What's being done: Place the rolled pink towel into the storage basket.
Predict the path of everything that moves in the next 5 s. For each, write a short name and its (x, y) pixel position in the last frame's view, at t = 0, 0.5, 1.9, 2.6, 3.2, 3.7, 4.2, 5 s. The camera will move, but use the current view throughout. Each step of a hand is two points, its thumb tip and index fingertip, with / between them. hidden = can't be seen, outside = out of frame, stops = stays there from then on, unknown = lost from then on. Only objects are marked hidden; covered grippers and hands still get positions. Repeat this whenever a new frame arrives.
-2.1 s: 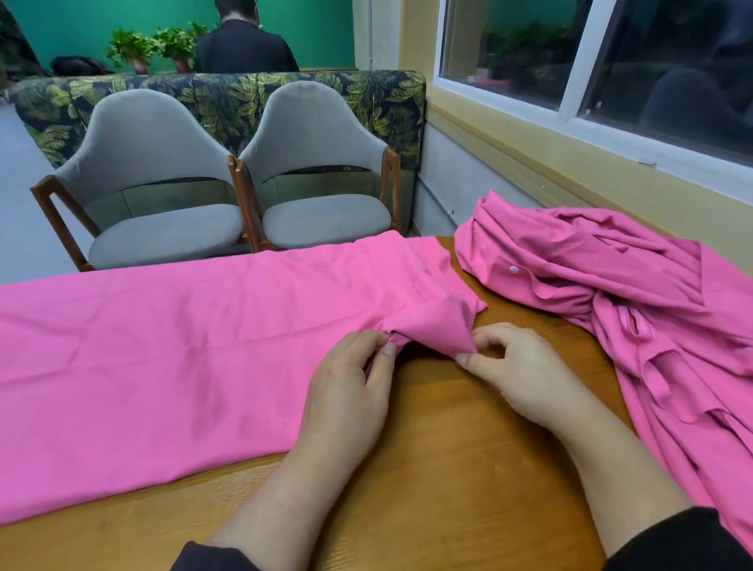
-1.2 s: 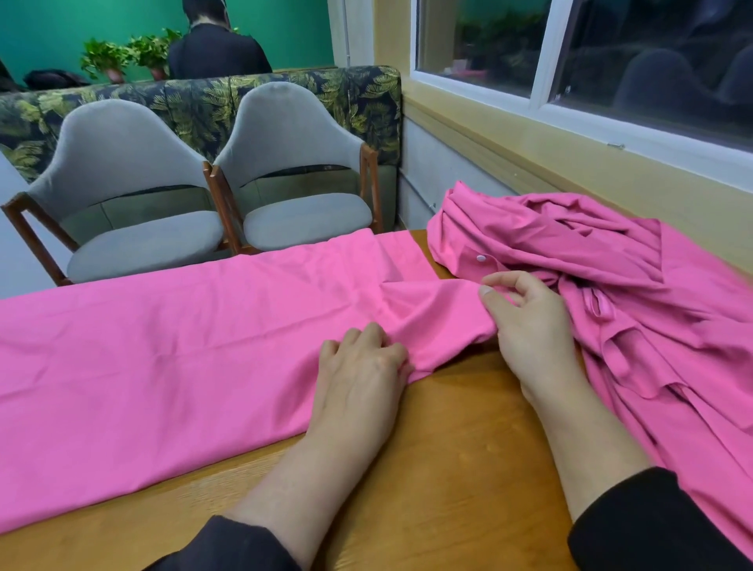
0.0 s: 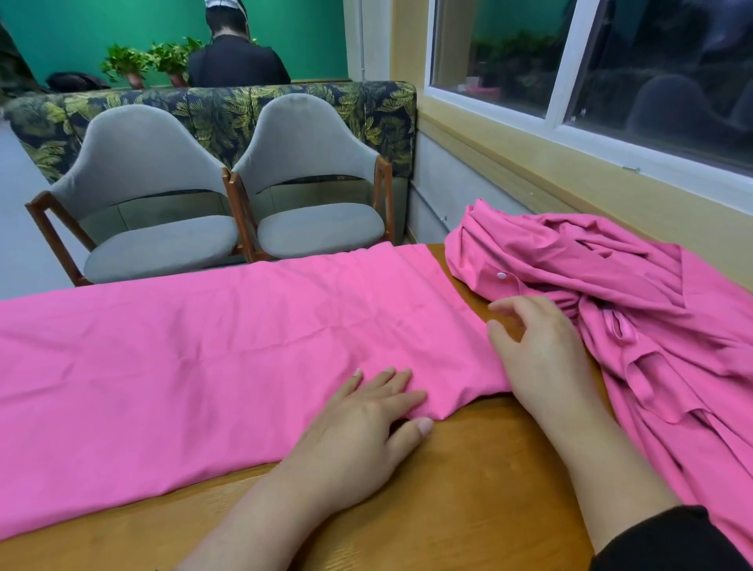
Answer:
flat pink towel: (194, 369) (221, 340) (228, 332) (236, 330) (195, 357) (195, 377) (205, 375) (205, 377)
left hand: (428, 416)/(429, 375) (337, 279)/(335, 267) (352, 293)/(339, 273) (355, 298)/(342, 273) (442, 421)/(427, 371) (455, 446)/(440, 386) (429, 436)/(424, 393) (164, 508)/(189, 456)
right hand: (495, 330)/(492, 313) (409, 253)/(396, 255) (412, 271)/(431, 272) (436, 266)/(433, 271) (499, 352)/(501, 320) (462, 385)/(459, 351) (506, 387)/(525, 354) (346, 461)/(341, 433)

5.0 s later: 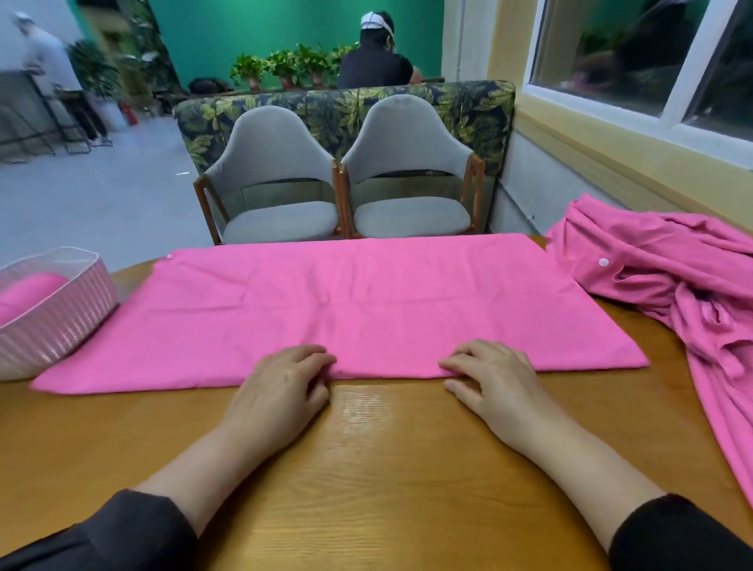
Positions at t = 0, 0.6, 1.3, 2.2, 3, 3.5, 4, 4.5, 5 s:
flat pink towel: (347, 306) (341, 313) (319, 372) (325, 366) (330, 357) (309, 358) (294, 363) (286, 359) (284, 360)
left hand: (322, 384)/(329, 362) (280, 381)/(273, 392) (256, 508)/(262, 488) (576, 496)/(569, 478) (548, 397)/(527, 431) (543, 394)/(525, 364) (276, 369)/(267, 347) (184, 373)/(196, 355) (28, 423)/outside
right hand: (444, 384)/(439, 366) (429, 383)/(428, 390) (439, 518)/(437, 503) (606, 462)/(592, 470) (604, 352)/(616, 348) (517, 299)/(539, 282) (337, 323)/(330, 324) (294, 339)/(292, 342) (293, 340)/(292, 345)

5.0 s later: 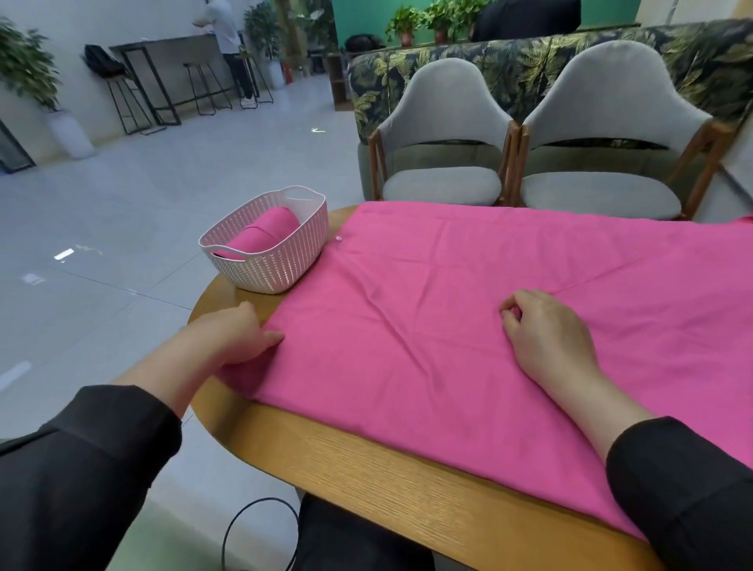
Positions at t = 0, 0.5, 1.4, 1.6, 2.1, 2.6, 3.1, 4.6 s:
flat pink towel: (494, 330) (534, 333) (533, 311) (534, 311) (547, 339) (557, 362) (567, 330) (675, 320)
left hand: (280, 332)/(241, 339) (341, 269)/(369, 269) (485, 240)/(481, 232) (485, 243)/(482, 228) (493, 291)/(492, 265) (483, 298)/(477, 301) (424, 210)/(415, 199) (730, 250)/(699, 267)
right hand: (510, 312)/(505, 316) (518, 309)/(508, 314) (587, 257)/(581, 252) (584, 261)/(581, 262) (616, 323)/(605, 299) (663, 340)/(657, 341) outside outside

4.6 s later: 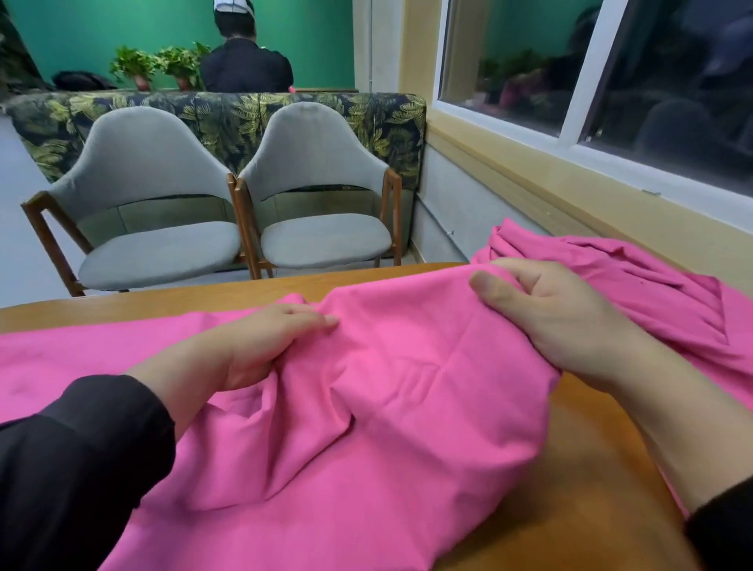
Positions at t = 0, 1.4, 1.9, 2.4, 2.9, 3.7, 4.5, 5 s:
flat pink towel: (294, 424) (302, 416) (314, 395) (342, 405) (370, 401) (294, 387) (187, 442) (174, 437)
left hand: (345, 316)/(341, 330) (356, 336)/(351, 340) (377, 262)/(393, 267) (391, 297)/(374, 309) (395, 285)/(389, 290) (466, 352)/(452, 324) (87, 373)/(101, 368) (31, 359)/(38, 349)
right hand: (478, 274)/(467, 305) (425, 329)/(431, 350) (431, 295)/(421, 301) (458, 321)/(457, 300) (458, 309)/(467, 296) (519, 392)/(529, 359) (191, 338)/(188, 332) (173, 364)/(178, 337)

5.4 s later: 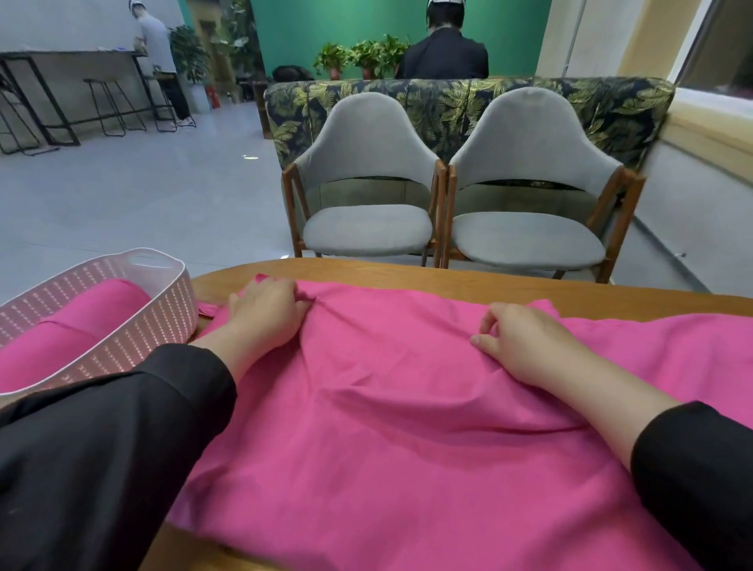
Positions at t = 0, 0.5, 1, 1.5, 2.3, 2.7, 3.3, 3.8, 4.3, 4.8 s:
flat pink towel: (441, 418) (448, 413) (452, 416) (454, 413) (421, 388) (420, 388) (447, 395) (458, 401) (471, 397) (471, 397)
left hand: (306, 292)/(295, 301) (296, 302)/(289, 307) (297, 298)/(288, 298) (293, 289)/(284, 292) (235, 225)/(239, 223) (255, 268)/(258, 268) (377, 294)/(379, 280) (371, 286)/(370, 286) (439, 354)/(432, 320) (706, 483)/(638, 448)
right hand: (472, 338)/(485, 336) (507, 280)/(492, 282) (560, 315)/(563, 315) (530, 311)/(528, 310) (401, 273)/(417, 270) (410, 286)/(439, 289) (524, 312)/(512, 308) (556, 313)/(544, 300) (550, 329)/(545, 320) outside

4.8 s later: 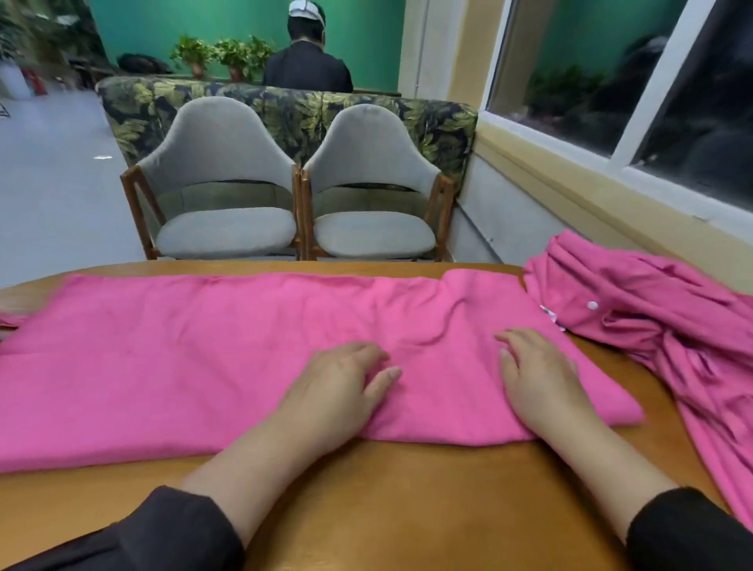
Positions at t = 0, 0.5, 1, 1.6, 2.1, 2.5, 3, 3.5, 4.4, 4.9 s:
flat pink towel: (288, 359) (310, 358) (337, 361) (331, 357) (328, 353) (323, 360) (331, 351) (334, 358) stops
left hand: (401, 371)/(387, 365) (495, 415)/(484, 386) (497, 375)/(493, 353) (463, 357)/(452, 341) (443, 333)/(433, 310) (443, 333)/(433, 310) (444, 333)/(433, 311) (444, 333)/(433, 310) (393, 334)/(375, 306) (510, 443)/(490, 425)
right hand: (502, 353)/(497, 339) (544, 352)/(558, 356) (615, 348)/(616, 340) (506, 341)/(502, 305) (516, 298)/(518, 278) (490, 298)/(491, 279) (537, 272)/(532, 270) (500, 236)/(500, 230) (475, 322)/(470, 306) (551, 435)/(528, 397)

